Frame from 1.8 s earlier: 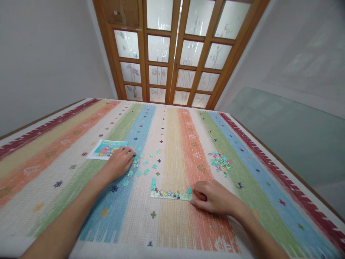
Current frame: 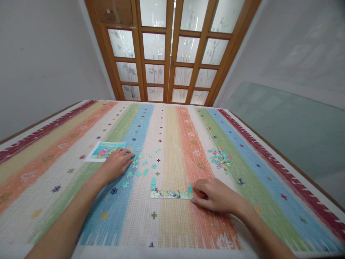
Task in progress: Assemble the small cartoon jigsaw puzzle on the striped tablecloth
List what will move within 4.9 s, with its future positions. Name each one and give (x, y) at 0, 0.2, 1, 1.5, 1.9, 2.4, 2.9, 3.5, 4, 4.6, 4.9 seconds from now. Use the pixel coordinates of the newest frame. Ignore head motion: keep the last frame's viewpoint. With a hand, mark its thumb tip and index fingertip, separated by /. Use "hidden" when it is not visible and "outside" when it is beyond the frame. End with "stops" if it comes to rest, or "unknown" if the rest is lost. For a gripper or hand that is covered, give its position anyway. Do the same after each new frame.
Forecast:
turquoise jigsaw piece: hidden hidden hidden hidden hidden (155, 166) (157, 171) (173, 183) (174, 182) (179, 184) (184, 180)
left hand: (132, 160)/(135, 158) (132, 160)/(134, 158) (134, 160)/(135, 159) (129, 157)/(132, 154) (133, 158)/(136, 155) (153, 169)/(156, 167) (157, 171)/(157, 174) (167, 191)/(177, 187) (166, 193)/(176, 190) (168, 194)/(177, 192) (166, 189)/(172, 192)
right hand: (195, 199)/(202, 201) (195, 199)/(202, 201) (196, 199)/(202, 201) (196, 199)/(201, 201) (196, 199)/(201, 201) (194, 199)/(200, 200) (191, 190)/(197, 194) (178, 206)/(171, 192) (180, 194)/(176, 185) (180, 186)/(181, 186) (185, 181)/(187, 181)

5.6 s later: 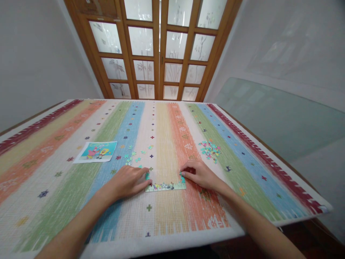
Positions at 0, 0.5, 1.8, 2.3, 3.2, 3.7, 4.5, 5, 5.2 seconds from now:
turquoise jigsaw piece: hidden hidden hidden hidden (124, 157) (125, 153) (146, 168) (148, 172) (148, 172)
left hand: (149, 181)/(148, 174) (149, 183)/(146, 176) (148, 193)/(146, 179) (125, 158)/(124, 155) (125, 159)/(124, 159) (127, 155)/(129, 150) (145, 167)/(145, 168) (147, 172)/(148, 173) (147, 172)/(148, 173)
right hand: (182, 174)/(181, 175) (182, 175)/(182, 176) (186, 192)/(183, 176) stops

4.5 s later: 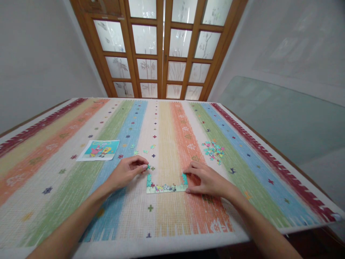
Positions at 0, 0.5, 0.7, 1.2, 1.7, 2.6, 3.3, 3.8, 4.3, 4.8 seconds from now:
left hand: (147, 167)/(147, 167) (149, 171)/(150, 173) (149, 171)/(150, 172) (149, 171)/(151, 172) (149, 171)/(151, 174) (151, 171)/(151, 174) (132, 160)/(135, 159) (139, 164)/(139, 160) (126, 171)/(136, 161) (135, 172)/(141, 165)

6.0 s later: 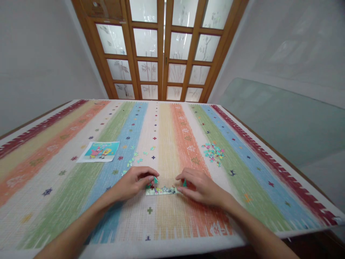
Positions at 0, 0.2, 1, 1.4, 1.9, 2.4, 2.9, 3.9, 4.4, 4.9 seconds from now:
turquoise jigsaw piece: (156, 181) (166, 197) (182, 177) (185, 173) stops
left hand: (154, 179)/(158, 179) (165, 194)/(168, 190) (138, 160)/(139, 161) (140, 171)/(142, 171) (145, 185)/(148, 177) (145, 185)/(149, 174) (147, 190)/(151, 174) (148, 195)/(150, 175) (129, 161)/(132, 158) (122, 162)/(132, 161)
right hand: (179, 189)/(177, 184) (172, 202)/(169, 196) (183, 180)/(179, 179) (187, 172)/(185, 173) (185, 173)/(183, 174) (185, 172)/(184, 172) (184, 178)/(183, 171) (187, 195)/(184, 174) (184, 195)/(183, 174) (183, 187)/(183, 174)

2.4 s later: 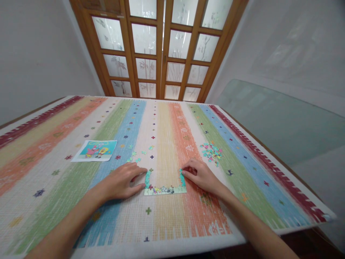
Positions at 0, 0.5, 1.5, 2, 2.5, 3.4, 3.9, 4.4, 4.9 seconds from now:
turquoise jigsaw piece: hidden hidden hidden hidden hidden (131, 172) (156, 181) (171, 191) (181, 168)
left hand: (143, 185)/(148, 174) (145, 191)/(150, 173) (146, 195)/(149, 174) (127, 160)/(129, 157) (120, 161)/(130, 161) (129, 173)/(132, 173) (153, 182)/(153, 183) (168, 193)/(167, 192) (162, 190)/(164, 193)
right hand: (184, 172)/(183, 172) (183, 178)/(182, 170) (185, 195)/(183, 174) (183, 195)/(182, 174) (181, 187)/(181, 174) (188, 169)/(183, 163) (177, 182)/(174, 177) (170, 194)/(168, 193) (182, 167)/(180, 168)

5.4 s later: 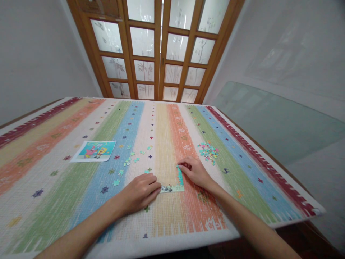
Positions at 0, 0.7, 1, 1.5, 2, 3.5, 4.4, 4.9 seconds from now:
left hand: (159, 189)/(159, 193) (159, 189)/(161, 193) (150, 176)/(155, 172) (133, 161)/(137, 154) (122, 156)/(129, 151) (121, 159)/(125, 160) (129, 165)/(131, 153) (127, 173)/(130, 161)
right hand: (180, 166)/(178, 167) (180, 166)/(179, 167) (183, 165)/(181, 162) (183, 194)/(176, 167) stops

